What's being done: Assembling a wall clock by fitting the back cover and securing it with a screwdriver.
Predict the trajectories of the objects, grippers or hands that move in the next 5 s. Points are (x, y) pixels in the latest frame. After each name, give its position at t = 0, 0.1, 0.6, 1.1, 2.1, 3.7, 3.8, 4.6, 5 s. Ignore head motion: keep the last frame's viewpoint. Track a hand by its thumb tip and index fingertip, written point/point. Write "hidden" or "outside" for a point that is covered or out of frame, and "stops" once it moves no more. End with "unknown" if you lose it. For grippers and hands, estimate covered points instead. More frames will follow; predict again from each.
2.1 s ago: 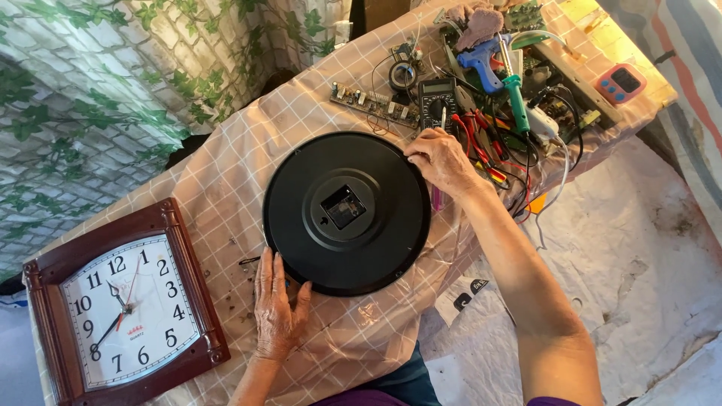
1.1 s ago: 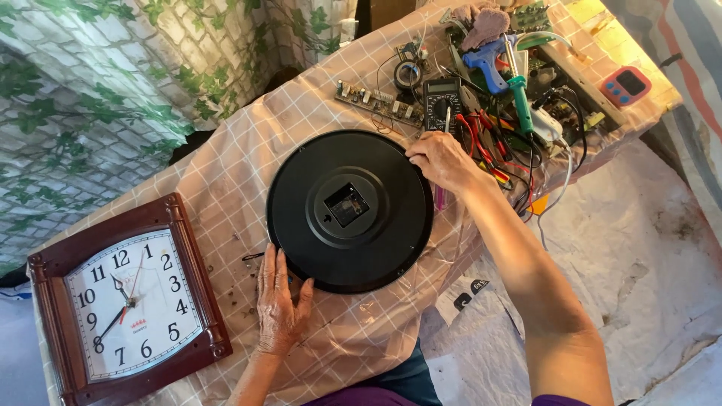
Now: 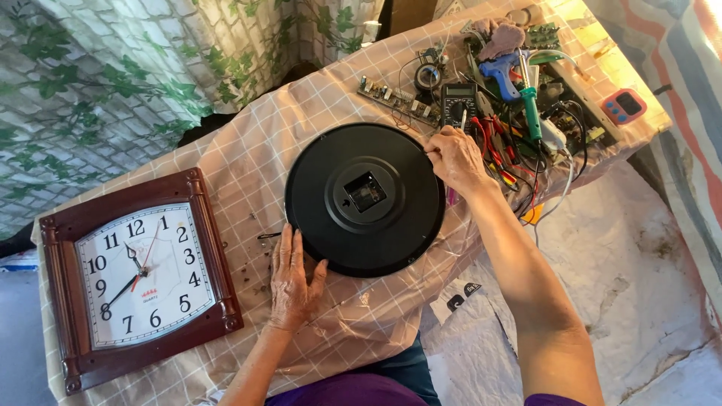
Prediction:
left hand: (326, 260)/(300, 231) (326, 260)/(300, 231) (325, 260)/(300, 232) (324, 261)/(299, 233) (305, 261)/(277, 240) (266, 258)/(258, 260) (272, 268)/(263, 266) (296, 269)/(300, 259) (252, 219)/(254, 227)
right hand: (431, 154)/(428, 155) (432, 154)/(430, 155) (433, 154)/(426, 156) (429, 155)/(429, 153) (390, 296)/(390, 281) (387, 303)/(381, 295) stops

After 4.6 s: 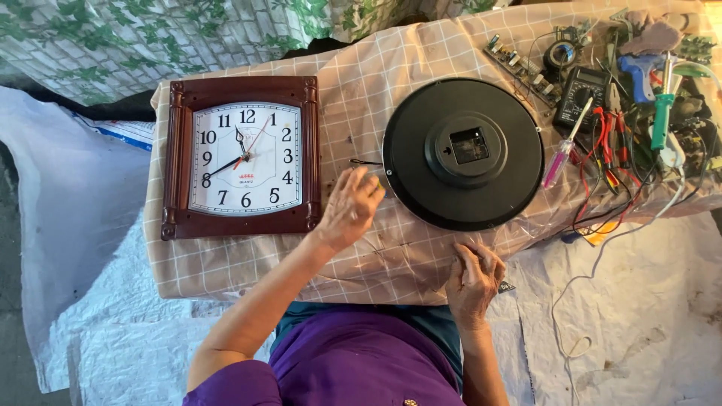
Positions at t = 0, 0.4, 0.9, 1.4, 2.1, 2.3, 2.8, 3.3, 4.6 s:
small silver screw: hidden hidden hidden (430, 218) (458, 253) (468, 242) (497, 208) (482, 101) (439, 80)
left hand: (372, 202)/(380, 193) (350, 141)/(348, 150) (352, 135)/(341, 143) (423, 218)/(412, 233) (443, 262)/(456, 252) (411, 192)/(416, 175) (384, 135)/(390, 133) (389, 126)/(390, 126) (390, 125)/(391, 123)
right hand: (457, 254)/(456, 246) (457, 254)/(457, 245) (459, 256)/(458, 245) (448, 239)/(448, 228) (461, 266)/(459, 255) (479, 267)/(472, 260) (505, 218)/(498, 208) (485, 110)/(484, 102) (442, 83)/(440, 79)

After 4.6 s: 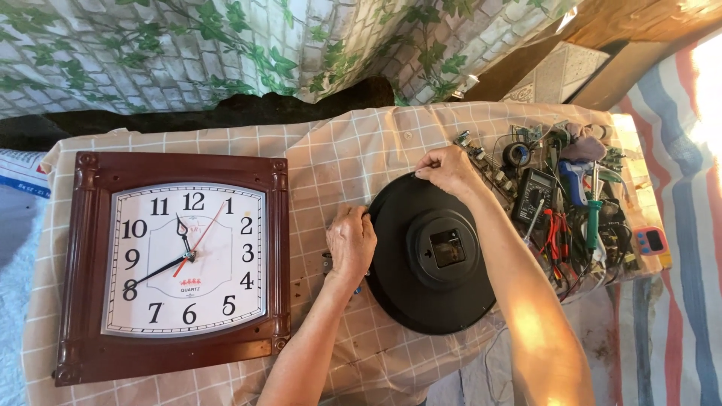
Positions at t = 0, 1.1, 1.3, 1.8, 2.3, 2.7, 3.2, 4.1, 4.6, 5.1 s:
screwdriver with pink-purple handle: (531, 228) (531, 228) (531, 228) (531, 228) (531, 228) (531, 228) (531, 228) (531, 228) (530, 244) (565, 296)
left hand: (366, 214)/(366, 211) (368, 217)/(368, 212) (367, 217)/(369, 212) (370, 217)/(369, 204) (371, 220)/(372, 211) (368, 219)/(373, 210) (375, 218)/(379, 213) (379, 221)/(380, 214) stops
right hand: (418, 174)/(415, 168) (417, 173)/(416, 165) (418, 173)/(416, 168) (421, 167)/(416, 160) (418, 175)/(413, 172) (419, 177)/(414, 177) (433, 172)/(424, 163) (520, 286)/(525, 283) (519, 267)/(528, 268) (574, 305)/(589, 308)

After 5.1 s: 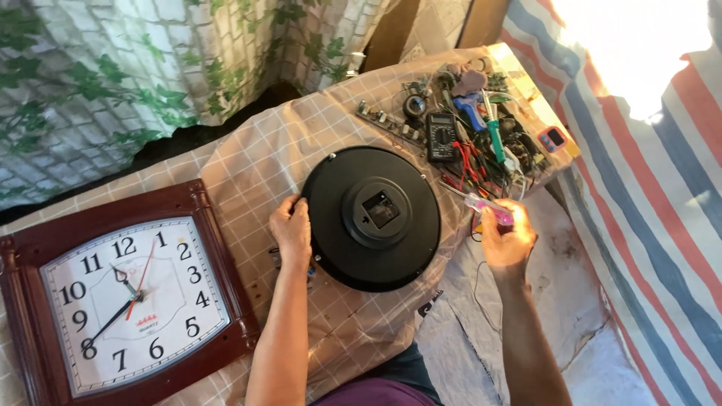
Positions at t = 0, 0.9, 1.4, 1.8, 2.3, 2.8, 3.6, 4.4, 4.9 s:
screwdriver with pink-purple handle: (476, 203) (371, 151) (365, 151) (364, 152) (357, 150) (356, 142) (354, 141) (357, 145) (358, 145)
right hand: (485, 208)/(496, 204) (382, 152)/(385, 145) (374, 151)/(379, 146) (376, 149)/(379, 142) (365, 148)/(372, 137) (363, 137)/(372, 125) (371, 143)/(361, 126) (364, 137)/(371, 130) (377, 147)/(365, 131)

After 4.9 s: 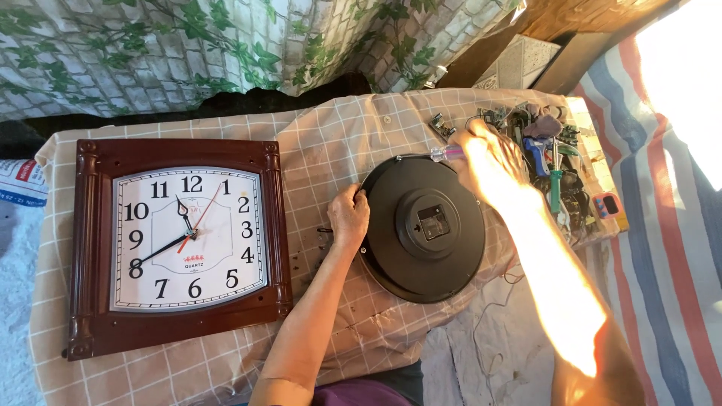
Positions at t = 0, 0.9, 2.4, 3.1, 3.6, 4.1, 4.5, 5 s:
screwdriver with pink-purple handle: (440, 155) (436, 155) (436, 155) (435, 154) (449, 162) (422, 259) (409, 267) (406, 267)
right hand: (458, 162)/(453, 143) (450, 157)/(454, 148) (448, 151)/(456, 157) (443, 153)/(451, 155) (451, 165)/(459, 169) (433, 266)/(423, 251) (419, 275)/(410, 260) (417, 276)/(409, 262)

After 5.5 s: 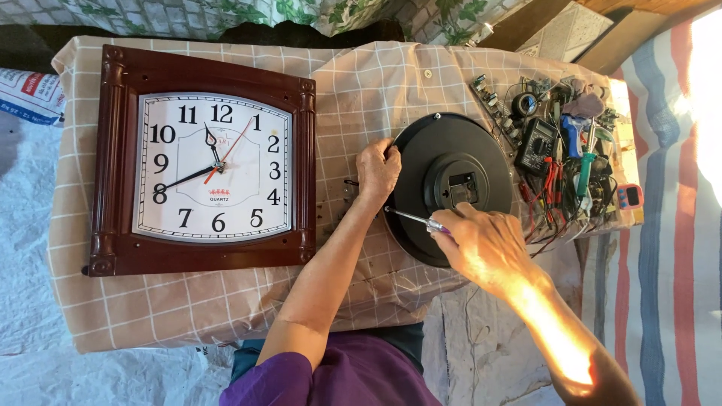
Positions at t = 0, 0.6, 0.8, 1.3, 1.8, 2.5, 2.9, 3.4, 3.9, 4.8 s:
screwdriver with pink-purple handle: (431, 224) (430, 229) (425, 225) (425, 227) (418, 223) (421, 228) (430, 236) (427, 231) (440, 236) (430, 230)
left hand: (395, 148)/(396, 142) (394, 147)/(393, 141) (394, 148)/(394, 141) (395, 148)/(394, 142) (393, 149)/(394, 143) (394, 150)/(395, 144) (395, 149)/(396, 144) (392, 150)/(392, 144) (394, 145)/(391, 142) (391, 182)/(397, 167)
right hand: (439, 233)/(436, 226) (431, 245)/(431, 221) (429, 236)/(434, 231) (421, 229)/(432, 228) (426, 231)/(432, 231) (425, 239)/(435, 237) (431, 252)/(432, 224) (438, 239)/(445, 249) (447, 245)/(445, 241) (439, 229)/(441, 234)

